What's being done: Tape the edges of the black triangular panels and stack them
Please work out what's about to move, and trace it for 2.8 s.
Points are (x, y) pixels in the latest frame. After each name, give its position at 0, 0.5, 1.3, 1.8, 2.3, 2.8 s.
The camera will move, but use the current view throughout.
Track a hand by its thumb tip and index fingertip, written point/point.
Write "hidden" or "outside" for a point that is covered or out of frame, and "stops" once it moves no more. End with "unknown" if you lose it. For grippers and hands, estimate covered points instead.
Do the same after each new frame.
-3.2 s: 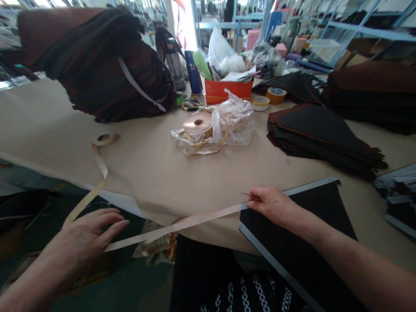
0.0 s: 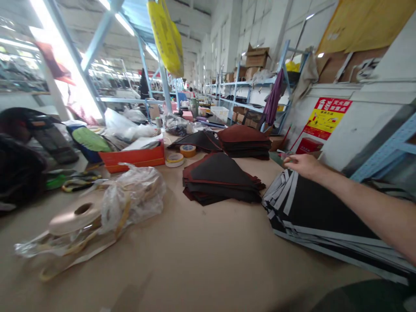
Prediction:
black triangular panel: (325, 208) (314, 197) stops
black triangular panel: (220, 170) (214, 168) (205, 251) (198, 251) stops
yellow-handled cutting blade: hidden hidden outside (215, 285) (258, 248) (270, 241)
beige tape strip unwinding from a roll: hidden hidden outside outside (235, 286) (236, 284)
right hand: (288, 165)/(286, 167) (218, 183)/(218, 179) (220, 301)/(210, 298) outside (258, 262)/(263, 267) (272, 251)/(274, 256)

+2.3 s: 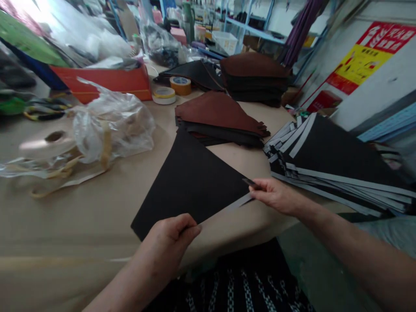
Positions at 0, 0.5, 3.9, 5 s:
black triangular panel: (185, 184) (185, 184) (193, 187) (227, 231)
yellow-handled cutting blade: (252, 184) (263, 181) (159, 247) (159, 259)
beige tape strip unwinding from a roll: (224, 211) (225, 210) (22, 310) (133, 254)
left hand: (199, 229)/(193, 243) (195, 226)/(187, 239) outside (123, 256)/(122, 261)
right hand: (249, 195)/(253, 199) (263, 188)/(264, 192) (154, 258)/(146, 249) (150, 255)/(142, 241)

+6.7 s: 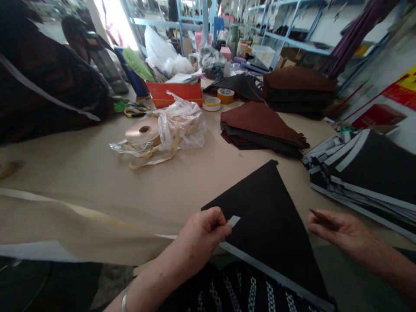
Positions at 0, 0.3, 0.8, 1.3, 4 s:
black triangular panel: (270, 225) (270, 225) (270, 225) (270, 225) (257, 218)
yellow-handled cutting blade: (323, 219) (246, 204) (270, 157) (277, 154) (206, 205)
beige tape strip unwinding from a roll: (233, 222) (235, 226) (239, 193) (236, 191) (151, 248)
left hand: (227, 230)/(219, 237) (233, 234)/(225, 239) (219, 217)/(210, 228) (212, 210)/(203, 226) (116, 256)/(117, 259)
right hand: (304, 231)/(308, 236) (240, 222)/(238, 220) (265, 168)/(267, 169) (272, 160)/(275, 163) (204, 212)/(211, 213)

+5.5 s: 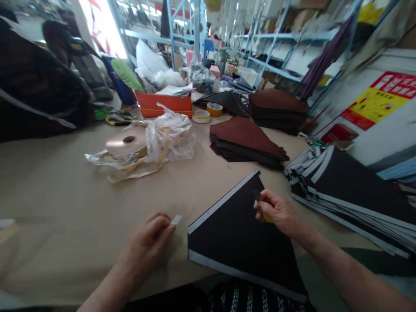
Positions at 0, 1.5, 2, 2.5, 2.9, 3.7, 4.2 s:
black triangular panel with brown back: (246, 134) (241, 129) (260, 115) (261, 169) (220, 208) (220, 198) (221, 199)
yellow-handled cutting blade: (261, 206) (251, 143) (257, 131) (269, 105) (198, 171) (259, 198) (244, 210)
beige tape strip unwinding from a roll: (176, 221) hidden hidden (137, 217) (181, 234) (231, 228) (234, 233)
right hand: (258, 206)/(255, 209) (254, 149)/(252, 146) (273, 112)/(271, 114) (261, 78)/(272, 108) (201, 177)/(198, 175) (252, 204)/(246, 201) (238, 226)/(240, 229)

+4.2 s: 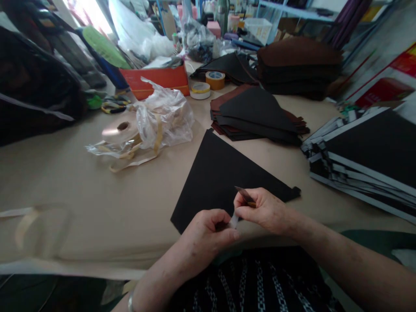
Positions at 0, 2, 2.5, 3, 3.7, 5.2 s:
black triangular panel with brown back: (220, 178) (220, 178) (220, 178) (220, 178) (223, 187) (221, 192)
yellow-handled cutting blade: (246, 196) (287, 178) (290, 179) (256, 207) (201, 254) (192, 240)
beige tape strip unwinding from a roll: (234, 221) (243, 213) (201, 232) (185, 238) (111, 266) (181, 245)
left hand: (238, 231)/(230, 239) (210, 227)/(200, 241) (100, 271)/(87, 290) outside outside (179, 251)/(177, 260)
right hand: (238, 213)/(241, 216) (274, 187)/(277, 188) (272, 189)/(278, 189) unknown

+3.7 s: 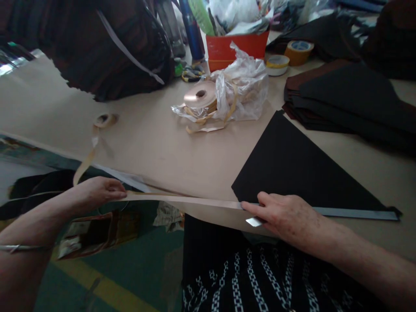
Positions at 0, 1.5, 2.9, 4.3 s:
black triangular panel with brown back: (292, 172) (291, 175) (312, 219) (316, 212)
yellow-handled cutting blade: (255, 222) (248, 208) (375, 272) (368, 144)
beige tape strip unwinding from a roll: (185, 199) (242, 207) (269, 196) (285, 177)
left hand: (128, 191)/(122, 196) (241, 211)/(237, 217) (260, 196)/(256, 202) (253, 189)/(242, 201)
right hand: (264, 217)/(244, 209) (251, 214)/(244, 208) (360, 269)/(368, 281) (357, 155)/(356, 158)

